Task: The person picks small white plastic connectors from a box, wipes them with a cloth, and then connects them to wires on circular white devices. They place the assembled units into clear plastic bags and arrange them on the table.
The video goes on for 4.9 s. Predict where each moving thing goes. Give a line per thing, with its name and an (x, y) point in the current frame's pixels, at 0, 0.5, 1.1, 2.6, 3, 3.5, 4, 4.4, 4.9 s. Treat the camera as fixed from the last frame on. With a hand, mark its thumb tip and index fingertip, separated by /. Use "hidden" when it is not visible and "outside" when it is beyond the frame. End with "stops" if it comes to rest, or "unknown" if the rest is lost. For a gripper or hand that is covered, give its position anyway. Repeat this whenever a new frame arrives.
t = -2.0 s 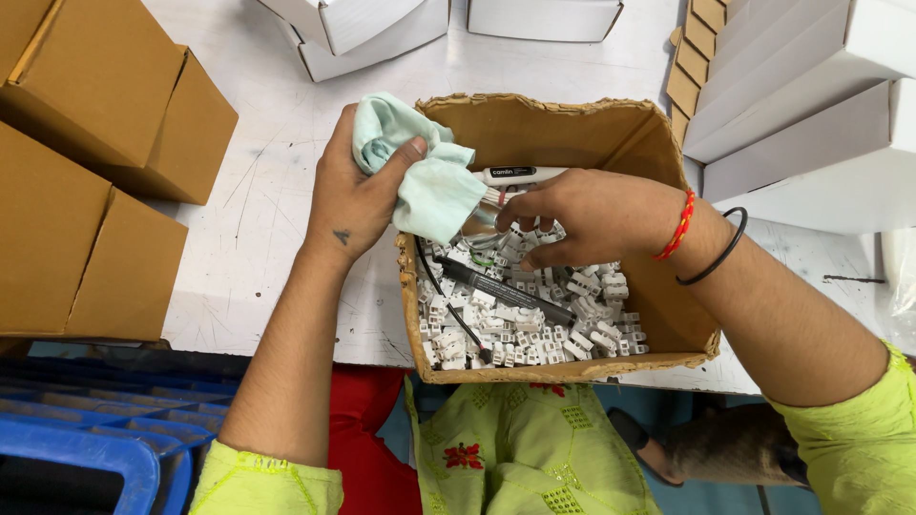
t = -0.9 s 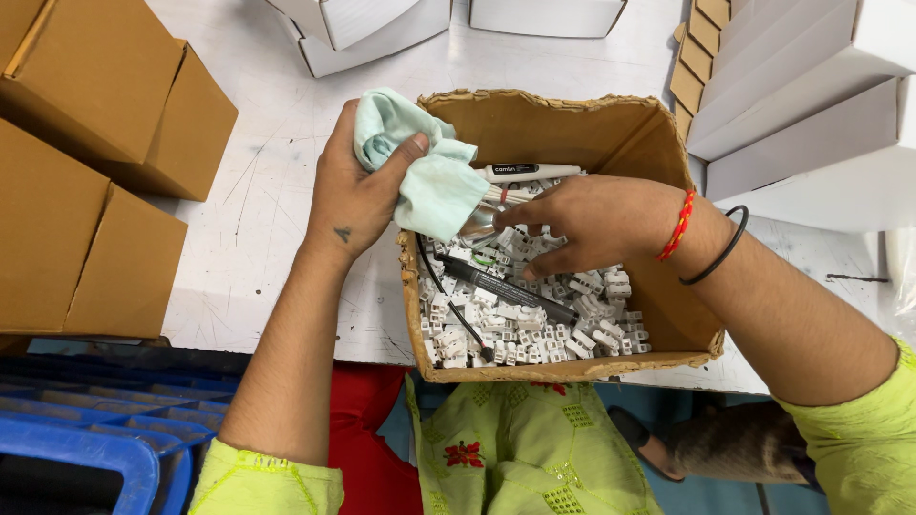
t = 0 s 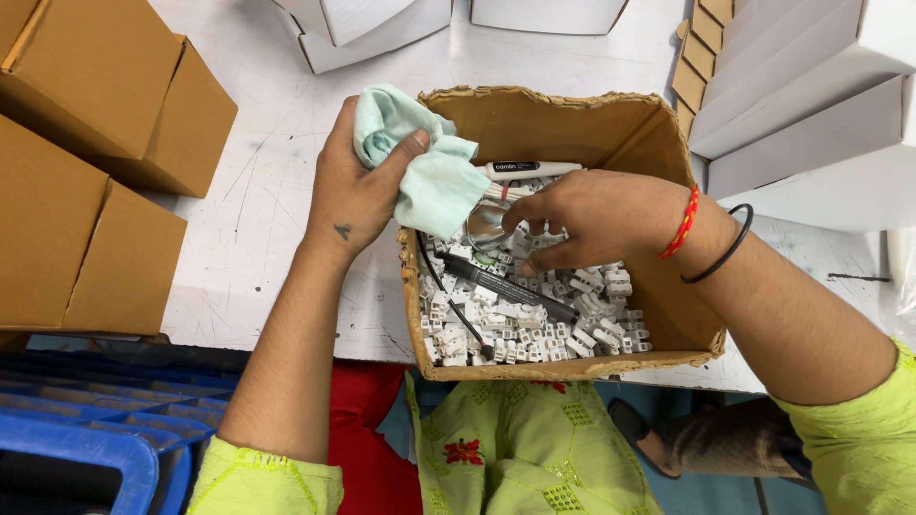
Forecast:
small shiny silver reflector cup: (488, 225) (492, 243) (517, 247) (556, 268) (514, 207) (555, 281) (552, 270) (536, 255) (493, 225)
right hand: (523, 276)/(502, 229) (525, 273)/(514, 238) (522, 261)/(543, 232) (521, 248)/(561, 257) (516, 235)/(528, 218) (522, 261)/(561, 269) (524, 263)/(567, 264) (520, 253)/(566, 253) (515, 246)/(534, 242)

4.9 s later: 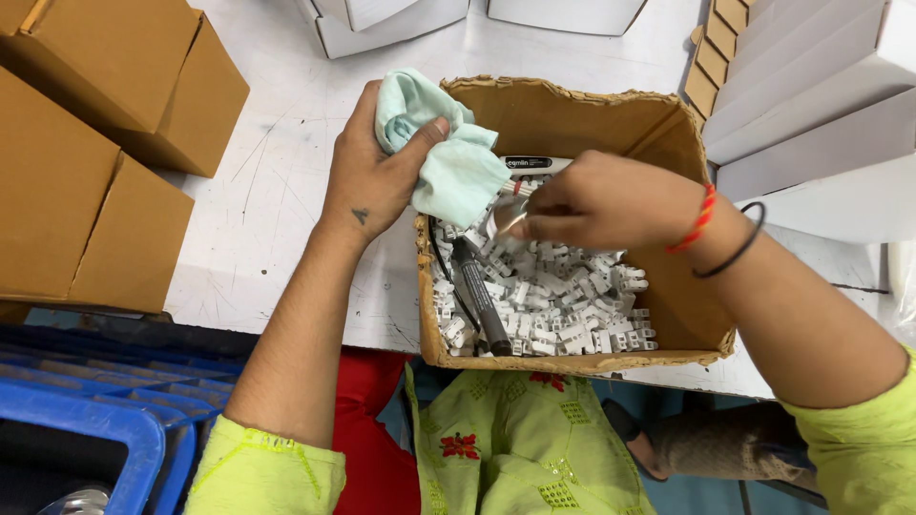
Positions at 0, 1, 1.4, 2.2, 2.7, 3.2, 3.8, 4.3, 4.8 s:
open brown cardboard box of connectors: (572, 227) (570, 228) (569, 228) (569, 227) (569, 226) (570, 227) (570, 225) (572, 225) (559, 299)
pale green cloth: (441, 145) (439, 146) (439, 145) (438, 146) (439, 145) (438, 146) (438, 145) (440, 149) (464, 161)
small shiny silver reflector cup: (507, 217) (560, 285) (543, 286) (530, 264) (541, 252) (556, 250) (523, 229) (549, 242) (544, 297)
left hand: (446, 122)/(422, 101) (446, 123)/(423, 102) (445, 122)/(423, 102) (445, 123)/(421, 101) (445, 123)/(421, 102) (444, 124)/(422, 103) (447, 122)/(426, 105) (446, 124)/(426, 104) (478, 138)/(462, 118)
right hand: (528, 239)/(546, 237) (536, 271)/(581, 277) (535, 269)/(557, 269) (556, 292)/(502, 246) (562, 276)/(521, 251) (569, 273)/(538, 255) (537, 255)/(514, 223) (560, 275)/(538, 225) (565, 308)/(554, 285)

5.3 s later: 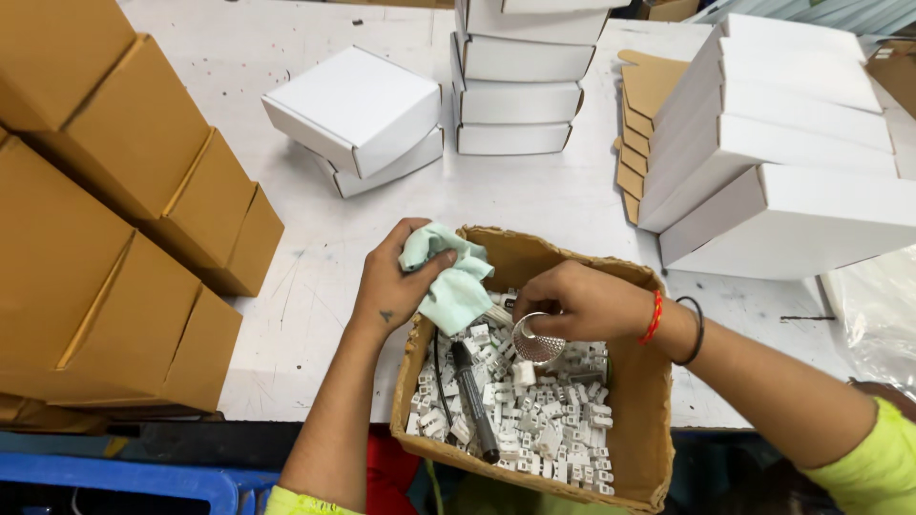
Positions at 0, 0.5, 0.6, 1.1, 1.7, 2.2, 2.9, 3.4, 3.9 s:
open brown cardboard box of connectors: (540, 369) (531, 365) (532, 364) (534, 366) (523, 389) (554, 368) (560, 370) (561, 368) (490, 345)
pale green cloth: (448, 275) (450, 271) (453, 270) (510, 296) (516, 347) stops
small shiny silver reflector cup: (538, 338) (544, 332) (547, 331) (543, 329) (594, 337) stops
handful of small white connectors: hidden hidden hidden hidden hidden hidden hidden (626, 324) (685, 322)
left hand: (453, 256)/(439, 235) (448, 253)/(437, 236) (451, 252)/(439, 237) (474, 312)/(480, 242) (425, 343)/(422, 286) (447, 352)/(447, 305) (444, 353)/(446, 317) (446, 353)/(447, 317) (398, 350)/(375, 308)
right hand: (536, 328)/(519, 325) (536, 321)/(524, 315) (537, 319)/(524, 315) (536, 324)/(520, 303) (630, 492)/(621, 433) (625, 452)/(538, 417) (601, 447)/(543, 422) (617, 357)/(619, 353) (656, 326)/(659, 316)

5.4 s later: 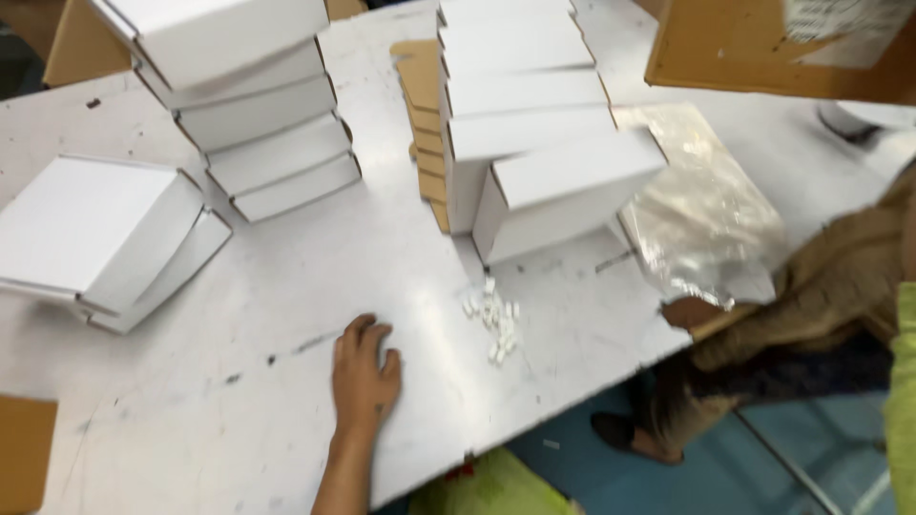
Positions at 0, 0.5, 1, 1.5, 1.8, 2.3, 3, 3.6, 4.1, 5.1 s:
open brown cardboard box of connectors: (794, 46) (657, 32) (654, 69) stops
round white downlight with black clips: hidden hidden hidden hidden outside outside outside outside outside (670, 216)
left hand: (389, 353)/(388, 327) (369, 347)/(373, 329) (360, 346)/(361, 329) (380, 410)/(386, 392) (397, 421)/(397, 402) (401, 397)/(399, 390) (397, 398)/(394, 391) (399, 398)/(397, 391) (443, 395)/(430, 360) (416, 372)/(415, 364)
right hand: (734, 36)/(783, 20) (658, 45)/(683, 33) (687, 246)/(700, 213) (656, 266)/(657, 266) (625, 288)/(630, 288) (622, 287)/(628, 283) (626, 288)/(633, 284) (625, 286)/(633, 282) (620, 288)/(628, 285) (620, 243)/(658, 210)

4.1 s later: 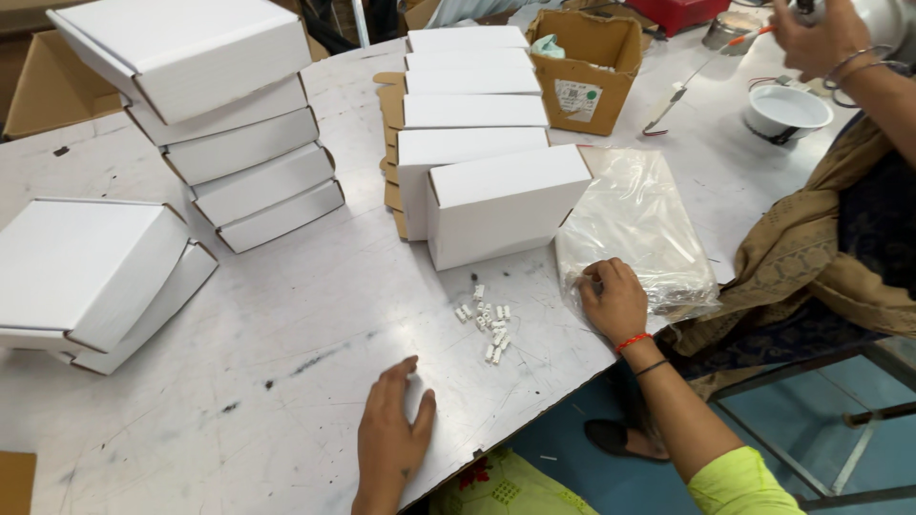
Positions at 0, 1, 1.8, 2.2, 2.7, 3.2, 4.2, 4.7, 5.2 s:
round white downlight with black clips: (866, 20) (615, 208) (664, 311) (236, 386) (249, 421) (150, 421) stops
white LED driver with red and black wires: (661, 109) (661, 109) (557, 410) outside outside (370, 449) (311, 486) (324, 462) (340, 463)
small white plastic connector: hidden hidden hidden hidden hidden hidden (337, 369) (347, 351) hidden
left hand: (426, 394)/(410, 363) (398, 375)/(396, 368) outside/(472, 357) (265, 458)/(284, 401) (279, 449)/(302, 428) (255, 420)/(234, 427) (363, 408)/(345, 426) (350, 388)/(346, 413) (381, 475)/(355, 421)
right hand: (581, 281)/(588, 277) (575, 234)/(604, 203) (567, 275)/(569, 253) (261, 284)/(263, 291) (218, 338)/(248, 342) (490, 303)/(454, 294) (347, 381)/(352, 369) (350, 360)/(359, 349) (345, 346)/(354, 338)

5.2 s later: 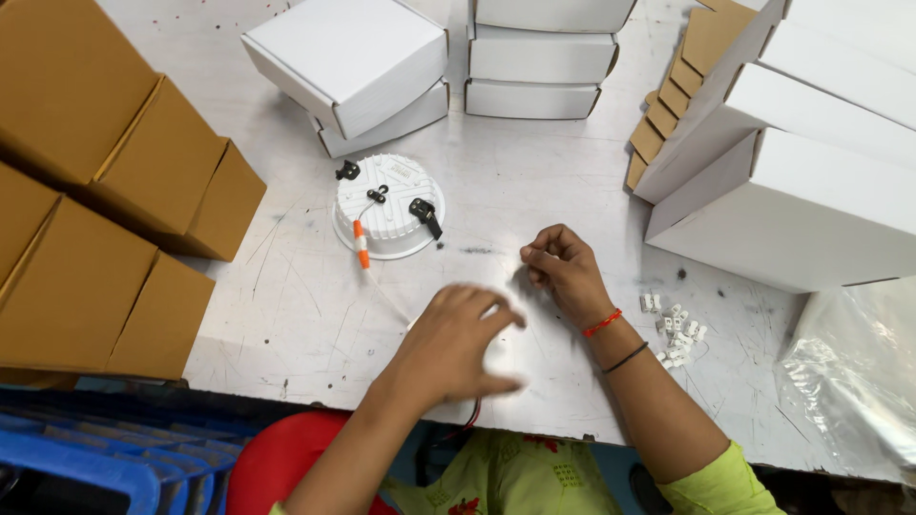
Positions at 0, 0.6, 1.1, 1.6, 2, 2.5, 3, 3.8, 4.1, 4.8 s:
white LED driver with red and black wires: (469, 347) (484, 359) (488, 325) (477, 305) (450, 317) (417, 332) (417, 331) (412, 330) stops
small white plastic connector: hidden hidden (544, 277) (542, 273) (540, 270) (538, 267) (533, 285) (538, 274) (531, 266) (522, 278)
left hand: (514, 384)/(513, 323) (459, 365)/(479, 342) (516, 346)/(474, 316) (509, 311)/(494, 274) (493, 301)/(489, 306) (501, 292)/(497, 305) (494, 298)/(496, 296) (487, 280)/(492, 276) (497, 287)/(494, 289) (496, 290)/(492, 293)
right hand: (526, 251)/(537, 249) (521, 247)/(523, 257) (524, 251)/(509, 265) (515, 305)/(499, 296) (530, 252)/(524, 272) (546, 271)/(523, 259) (535, 302)/(512, 286) (538, 270)/(516, 257) (531, 278)/(518, 261) (531, 270)/(520, 265)

